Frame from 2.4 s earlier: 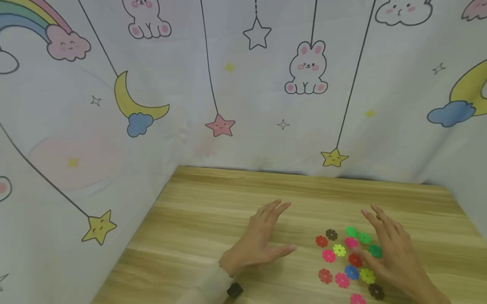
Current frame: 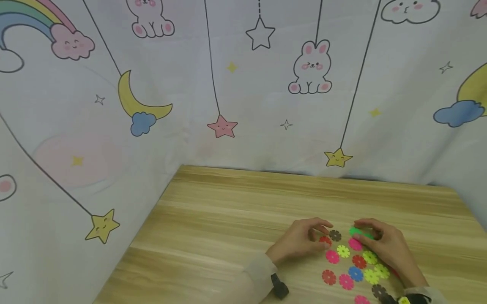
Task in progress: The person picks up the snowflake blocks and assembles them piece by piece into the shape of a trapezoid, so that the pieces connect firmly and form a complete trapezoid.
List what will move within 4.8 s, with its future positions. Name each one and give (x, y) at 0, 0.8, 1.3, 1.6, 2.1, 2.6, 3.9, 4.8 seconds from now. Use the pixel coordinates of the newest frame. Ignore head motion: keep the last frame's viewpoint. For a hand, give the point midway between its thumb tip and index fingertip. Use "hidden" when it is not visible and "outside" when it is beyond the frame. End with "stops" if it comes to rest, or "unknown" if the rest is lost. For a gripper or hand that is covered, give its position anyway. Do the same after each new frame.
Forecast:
red snowflake block: (325, 241) (325, 244) (321, 241) (318, 232) (312, 219) (308, 219) (308, 219) (311, 222)
green snowflake block: (355, 231) (356, 233) (356, 232) (356, 231) (358, 227) (354, 225) (339, 220) (330, 223)
left hand: (325, 235) (325, 239) (320, 236) (316, 226) (308, 214) (304, 214) (303, 213) (307, 215)
right hand: (346, 227) (346, 227) (346, 227) (347, 226) (348, 222) (347, 220) (335, 218) (327, 221)

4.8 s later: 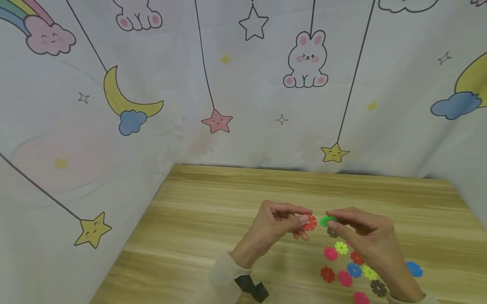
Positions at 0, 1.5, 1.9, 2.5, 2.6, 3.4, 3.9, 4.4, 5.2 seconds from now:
green snowflake block: (328, 221) (321, 226) (322, 224) (318, 223) (317, 223) (309, 220) stops
right hand: (325, 219) (317, 225) (318, 221) (318, 224) (317, 224) (332, 217) (344, 215) (353, 217) (357, 229)

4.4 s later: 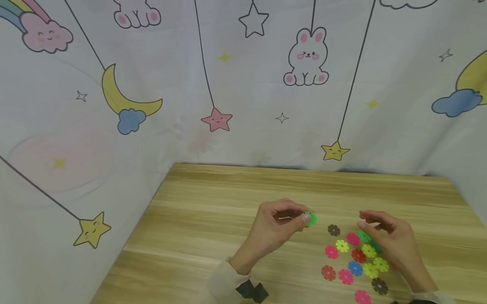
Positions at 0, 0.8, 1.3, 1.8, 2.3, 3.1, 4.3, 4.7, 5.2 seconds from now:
green snowflake block: (310, 220) (309, 218) (310, 218) (310, 219) (311, 218) (313, 222) (317, 229) stops
green snowflake block: (364, 236) (364, 236) (364, 234) (364, 233) (362, 231) (354, 228) (348, 225) (347, 225) (343, 224)
right hand: (354, 216) (357, 227) (354, 229) (355, 229) (353, 227) (348, 224) (344, 224) (343, 224) (339, 223)

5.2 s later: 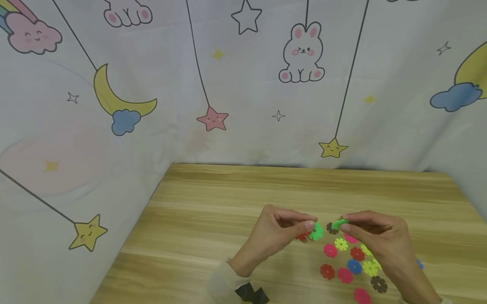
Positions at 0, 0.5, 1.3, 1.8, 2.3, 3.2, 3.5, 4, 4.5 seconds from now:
red snowflake block: (303, 236) (305, 238) (304, 239) (306, 239) (306, 241) (297, 236) (294, 234) (290, 232) (288, 230)
green snowflake block: (315, 231) (318, 234) (318, 236) (319, 237) (320, 239) (315, 233) (306, 227) (301, 225) (299, 223)
green snowflake block: (339, 224) (335, 227) (330, 229) (329, 230) (330, 233) (327, 228) (322, 228) (317, 225) (314, 222)
right hand: (336, 222) (332, 224) (327, 227) (326, 228) (326, 232) (328, 227) (322, 228) (326, 224) (344, 223)

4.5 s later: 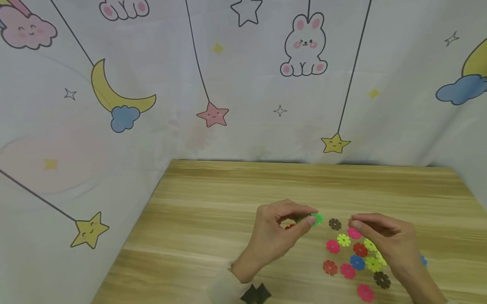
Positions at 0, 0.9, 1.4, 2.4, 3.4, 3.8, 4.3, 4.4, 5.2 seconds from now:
red snowflake block: (290, 227) (298, 234) (298, 237) stops
green snowflake block: (392, 234) (392, 234) (392, 234) (392, 234) (392, 234) (391, 233) (393, 230) (392, 229) (387, 226)
right hand: (346, 220) (367, 220) (378, 219) (386, 226) (381, 229) (380, 228) (384, 226) (384, 226) (381, 223)

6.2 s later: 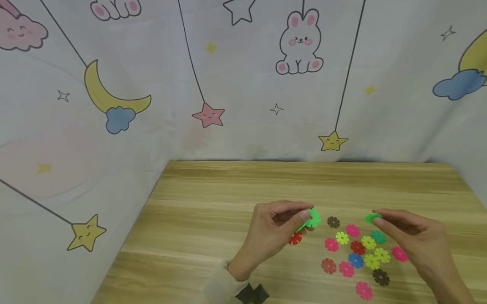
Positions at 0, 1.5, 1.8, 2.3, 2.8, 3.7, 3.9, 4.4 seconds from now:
red snowflake block: (295, 238) (301, 244) stops
green snowflake block: (301, 227) (308, 234) stops
green snowflake block: (313, 218) (320, 226) (320, 226) (320, 226) stops
green snowflake block: (374, 218) (359, 217) (358, 218) (355, 218) (348, 219) (337, 221) stops
left hand: (305, 210) (313, 218) stops
right hand: (369, 215) (354, 216) (354, 216) (350, 217) (344, 218) (333, 219) stops

